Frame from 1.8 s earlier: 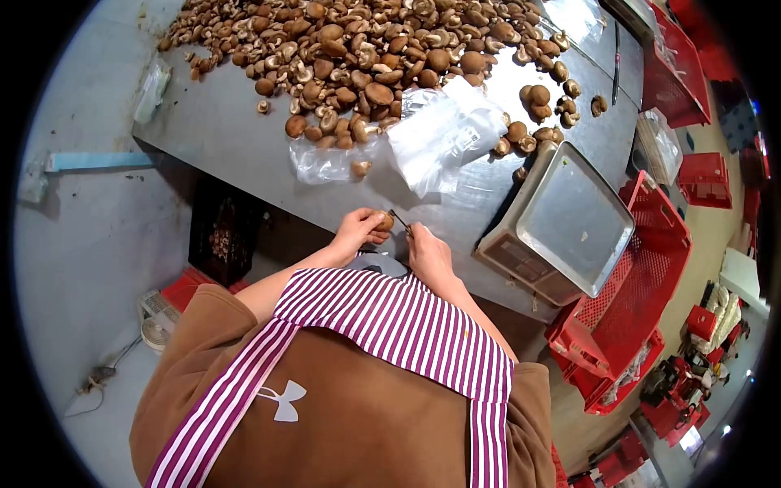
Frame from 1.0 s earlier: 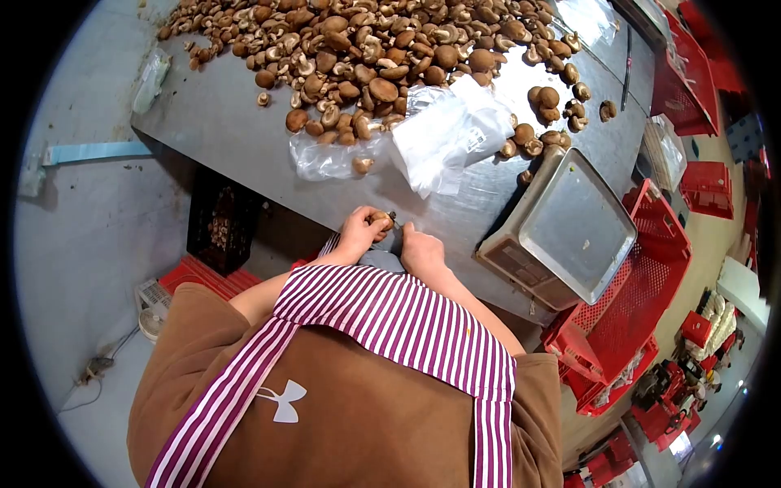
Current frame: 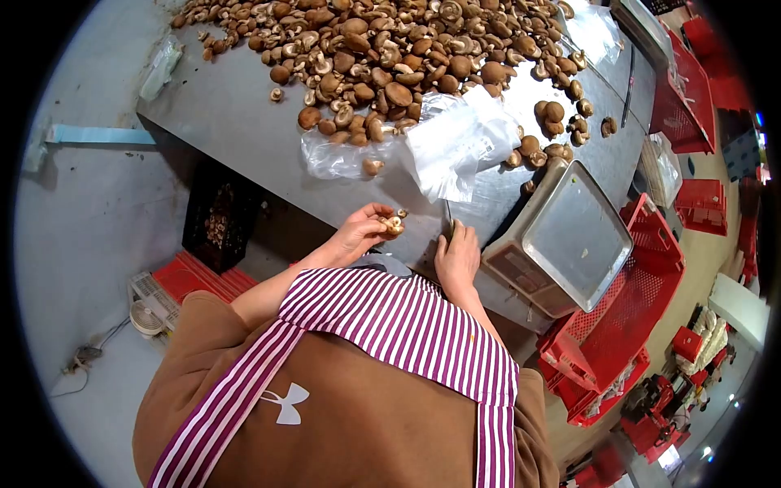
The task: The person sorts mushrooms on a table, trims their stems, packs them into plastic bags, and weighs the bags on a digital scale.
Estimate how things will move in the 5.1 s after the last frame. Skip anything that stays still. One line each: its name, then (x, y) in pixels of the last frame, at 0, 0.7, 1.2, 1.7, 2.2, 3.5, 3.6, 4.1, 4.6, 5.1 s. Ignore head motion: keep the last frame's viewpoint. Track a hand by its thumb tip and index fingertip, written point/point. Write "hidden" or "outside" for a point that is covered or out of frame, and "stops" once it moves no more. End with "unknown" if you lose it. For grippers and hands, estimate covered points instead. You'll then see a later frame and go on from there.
brown mushroom: (392, 226) (406, 234) hidden hidden hidden hidden hidden hidden hidden hidden
left hand: (384, 225)/(392, 213) (403, 239)/(408, 226) (383, 109)/(379, 81) (374, 202)/(378, 197) (365, 254)/(369, 252) (252, 172)/(262, 188) stops
right hand: (447, 237)/(457, 226) (416, 239)/(418, 238) (440, 224)/(441, 220) (450, 224)/(448, 223) (447, 224)/(445, 221) (441, 227)/(456, 221) stops

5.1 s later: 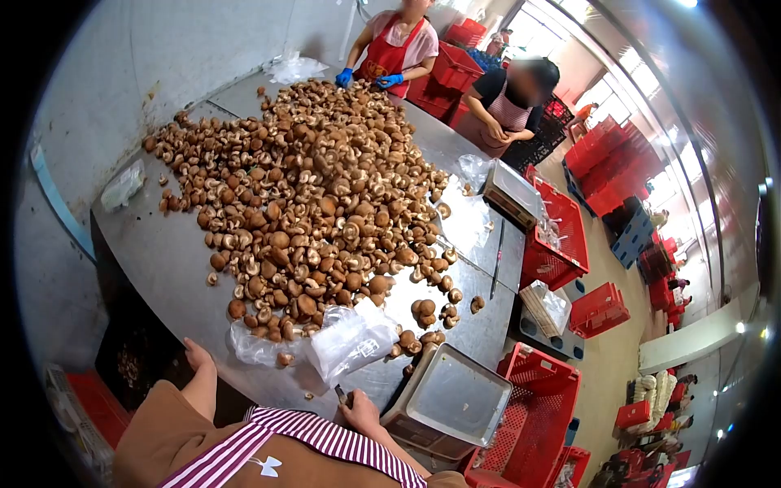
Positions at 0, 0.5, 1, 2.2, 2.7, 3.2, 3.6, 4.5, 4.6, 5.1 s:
small brown mushroom: (284, 359) (284, 359) (284, 359) (284, 359) (284, 359) (284, 359) (284, 359) (284, 359) (284, 359) (152, 315)
clear plastic bag: (257, 348) (257, 348) (257, 348) (253, 339) (254, 342) (240, 342) (257, 366) (250, 375) (245, 376) (199, 349)
left hand: (185, 337)/(191, 348) (185, 337)/(190, 350) (185, 336)/(190, 348) (229, 322)/(236, 321) (215, 321)/(227, 326) (198, 306)/(207, 307) (209, 348)/(219, 337) (210, 352)/(211, 359) (201, 353)/(206, 358) (162, 325)/(158, 318)
right hand: (342, 405)/(353, 399) (342, 405)/(353, 398) (354, 399)/(365, 398) (295, 359)/(290, 362) (306, 339)/(303, 333) (282, 349)/(291, 344) (303, 374)/(308, 374) (301, 376)/(288, 369) (288, 368)/(276, 364) (230, 346)/(221, 349)

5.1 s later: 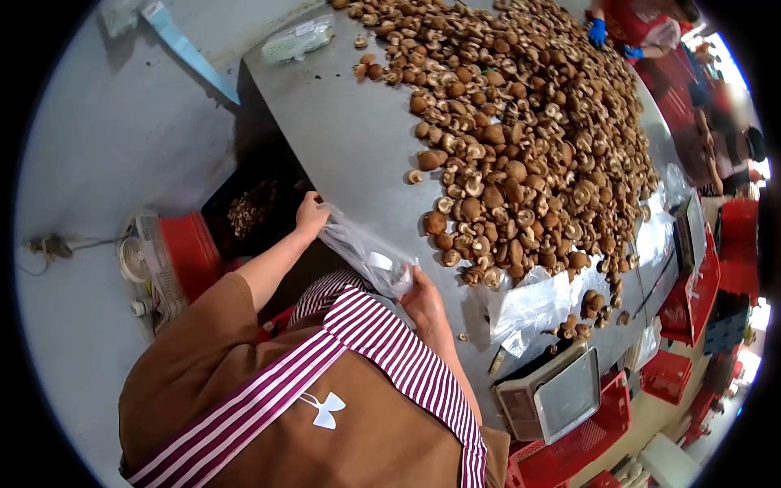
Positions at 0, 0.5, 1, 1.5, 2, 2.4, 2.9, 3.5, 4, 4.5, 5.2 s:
clear plastic bag: (369, 254) (451, 295) (450, 279) (493, 249) (492, 242) (487, 235) (484, 256) (479, 277) (479, 276) (522, 294) (608, 433)
left hand: (323, 208)/(319, 198) (403, 242)/(407, 252) (408, 221)/(419, 227) (486, 175)/(483, 187) (491, 183)/(485, 189) (509, 189)/(495, 194) (477, 233)/(481, 224) (460, 223)/(454, 230) (454, 231)/(443, 232) (504, 257)/(500, 278) (618, 410)/(614, 411)
right hand: (417, 268)/(403, 267) (510, 308)/(498, 292) (501, 307)/(494, 294) (549, 255)/(534, 247) (546, 234)/(525, 235) (515, 213)/(512, 224) (499, 283)/(502, 273) (526, 318)/(526, 307) (516, 320)/(514, 313) (554, 343)/(543, 338) (611, 464)/(614, 455)

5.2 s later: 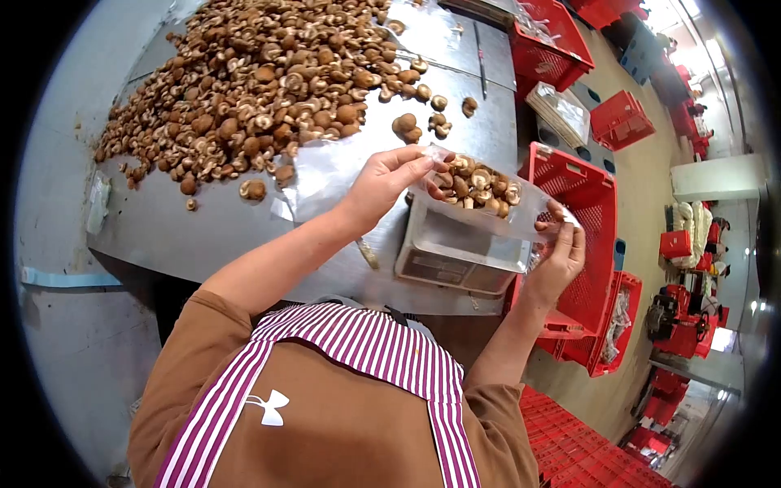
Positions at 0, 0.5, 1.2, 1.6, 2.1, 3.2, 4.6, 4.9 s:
clear plastic bag: (482, 195) (493, 217) (493, 217) (493, 217) (498, 217) (507, 196) (497, 219) (501, 217)
left hand: (431, 161)/(446, 169) (480, 240)/(498, 234) (546, 408)/(525, 422) (483, 238)/(510, 226) (484, 197)/(472, 185) (475, 199)/(481, 186) (309, 113)/(305, 110) (483, 223)/(469, 202)
right hand: (571, 223)/(559, 210) (557, 240)/(547, 233) (564, 248)/(553, 241) (568, 250)/(560, 242) (526, 234)/(538, 231) (482, 207)/(488, 188) (544, 228)/(577, 209) (532, 229)/(551, 224)

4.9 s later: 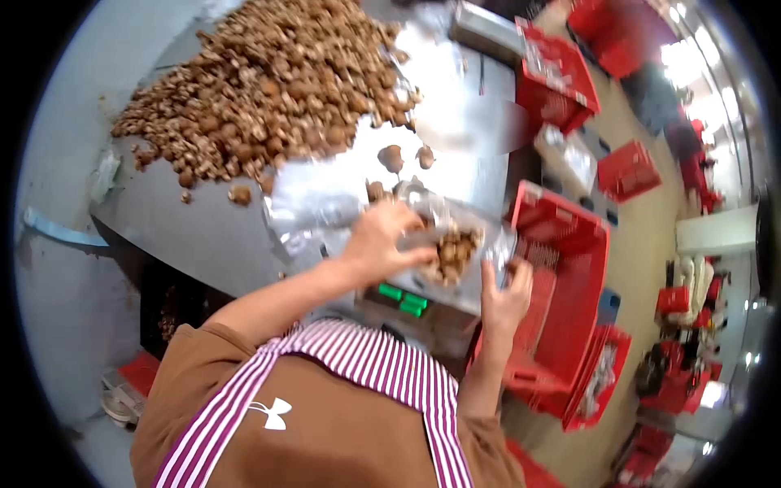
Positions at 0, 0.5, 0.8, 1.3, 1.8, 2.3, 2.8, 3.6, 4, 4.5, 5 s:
clear plastic bag: (454, 250) (442, 264) (427, 262) (423, 251) (427, 261) (433, 251) (508, 264) (518, 264) hidden hidden hidden
stack of plastic bags: (314, 205) (314, 205) (314, 205) (314, 205) (314, 205) (314, 205) (314, 205) (314, 205) (313, 201) (327, 214) (307, 217)
left hand: (427, 253)/(417, 230) (443, 232)/(453, 239) (455, 278)/(459, 283) (415, 213)/(412, 213) (438, 239)/(439, 244) (432, 190)/(435, 191) (511, 312)/(532, 292) (325, 217)/(325, 217) (270, 193)/(260, 186) (311, 255)/(317, 250) (286, 262)/(280, 258)
right hand: (489, 267)/(513, 264) (494, 263)/(492, 248) (469, 254)/(453, 253) (448, 274)/(452, 272) (467, 252)/(453, 246) (420, 292)/(430, 293) (537, 272)/(539, 260) (522, 253)/(521, 249) (524, 219)/(519, 212) (320, 213)/(314, 206) (293, 214)/(297, 211)

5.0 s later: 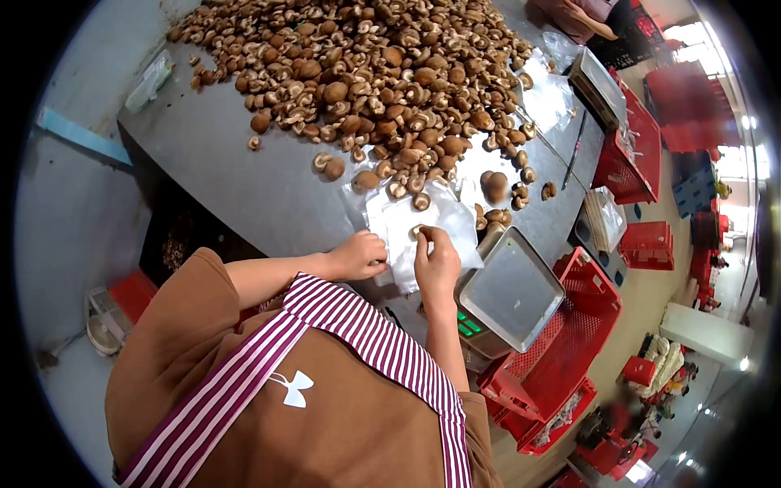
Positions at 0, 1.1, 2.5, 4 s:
stack of plastic bags: (415, 229) (429, 240) stops
clear plastic bag: hidden hidden (325, 202) (298, 181)
left hand: (383, 270)/(377, 265) (395, 250)/(405, 235) (344, 181)/(343, 193) (317, 161)/(337, 150)
right hand: (420, 237)/(424, 234) (482, 253)/(484, 255) (352, 217)/(380, 199) (349, 195)/(345, 185)

